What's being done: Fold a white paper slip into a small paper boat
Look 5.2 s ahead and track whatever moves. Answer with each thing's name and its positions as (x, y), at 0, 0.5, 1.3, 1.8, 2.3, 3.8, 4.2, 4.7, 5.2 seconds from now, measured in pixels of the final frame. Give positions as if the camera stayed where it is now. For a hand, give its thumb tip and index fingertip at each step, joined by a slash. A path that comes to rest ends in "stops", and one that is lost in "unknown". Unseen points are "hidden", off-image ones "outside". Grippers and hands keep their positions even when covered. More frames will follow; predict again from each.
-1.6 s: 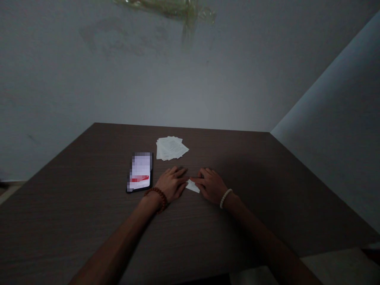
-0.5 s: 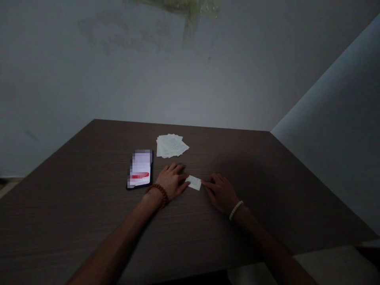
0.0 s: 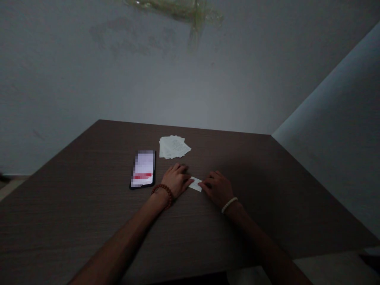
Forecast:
left hand: (194, 181)/(191, 180) (192, 183)/(191, 177) (189, 180)/(191, 177) (188, 189)/(189, 189) (192, 186)/(194, 178) (189, 180)/(189, 183) (189, 175)/(189, 180) (188, 183)/(193, 180) (187, 185)/(192, 185)
right hand: (199, 183)/(203, 185) (199, 189)/(202, 183) (204, 185)/(202, 183) (201, 184)/(202, 184) (200, 183)/(202, 183) (197, 182)/(196, 180) (198, 178)/(199, 178) (201, 175)/(198, 174) (202, 174)/(200, 173)

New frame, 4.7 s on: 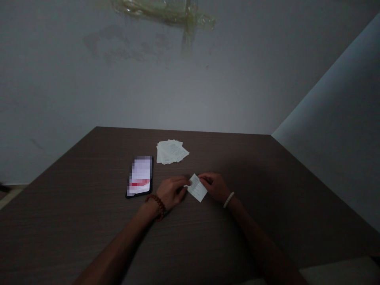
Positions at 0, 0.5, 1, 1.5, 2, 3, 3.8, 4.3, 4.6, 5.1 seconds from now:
left hand: (186, 189)/(192, 185) (186, 191)/(190, 191) (189, 195)/(189, 195) (189, 196)/(190, 196) (187, 195)/(189, 196) (183, 190)/(186, 191) (187, 184)/(187, 187) stops
right hand: (200, 180)/(197, 179) (200, 179)/(199, 178) (199, 186)/(198, 182) (199, 191)/(196, 181) (199, 192)/(196, 180) (195, 193)/(195, 184) (194, 193)/(195, 184) (194, 193)/(194, 184) (194, 193)/(194, 184) (194, 190)/(195, 185)

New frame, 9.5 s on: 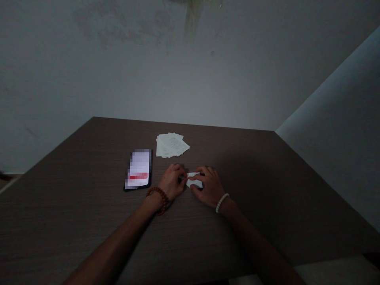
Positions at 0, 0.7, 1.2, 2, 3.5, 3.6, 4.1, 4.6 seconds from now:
left hand: (186, 178)/(187, 179) (185, 178)/(187, 178) (185, 186)/(191, 187) (185, 185)/(191, 185) (185, 184)/(193, 185) (185, 184)/(192, 185) (183, 182)/(187, 182) (178, 178)/(182, 177)
right hand: (193, 186)/(190, 179) (193, 185)/(190, 177) (194, 182)/(191, 176) (194, 183)/(191, 176) (198, 190)/(192, 189) stops

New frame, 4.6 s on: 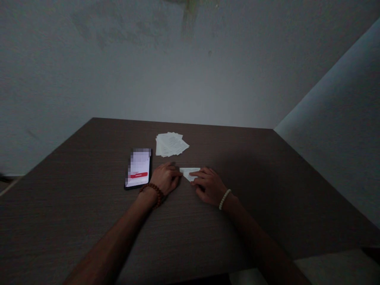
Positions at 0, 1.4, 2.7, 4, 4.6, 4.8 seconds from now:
left hand: (178, 176)/(182, 176) (177, 175)/(182, 176) (185, 176)/(180, 177) (187, 181)/(192, 176) (188, 186)/(192, 183) (187, 187)/(193, 183)
right hand: (197, 187)/(192, 186) (196, 187)/(192, 185) (196, 187)/(190, 185) (201, 180)/(197, 176) stops

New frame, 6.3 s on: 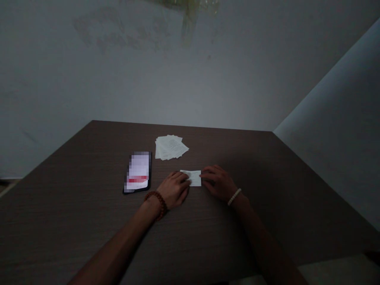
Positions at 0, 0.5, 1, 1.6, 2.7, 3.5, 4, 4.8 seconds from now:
left hand: (188, 188)/(192, 186) (189, 191)/(195, 185) (188, 190)/(192, 188) (189, 190)/(194, 184) (189, 187)/(193, 186) (189, 193)/(192, 195) (189, 195)/(192, 196) (188, 196)/(195, 193)
right hand: (204, 181)/(199, 178) (204, 182)/(198, 183) (202, 183)/(199, 185) (201, 183)/(198, 183) (202, 185)/(195, 185) (201, 185)/(198, 185) (199, 183)/(198, 183) (198, 180)/(200, 178)

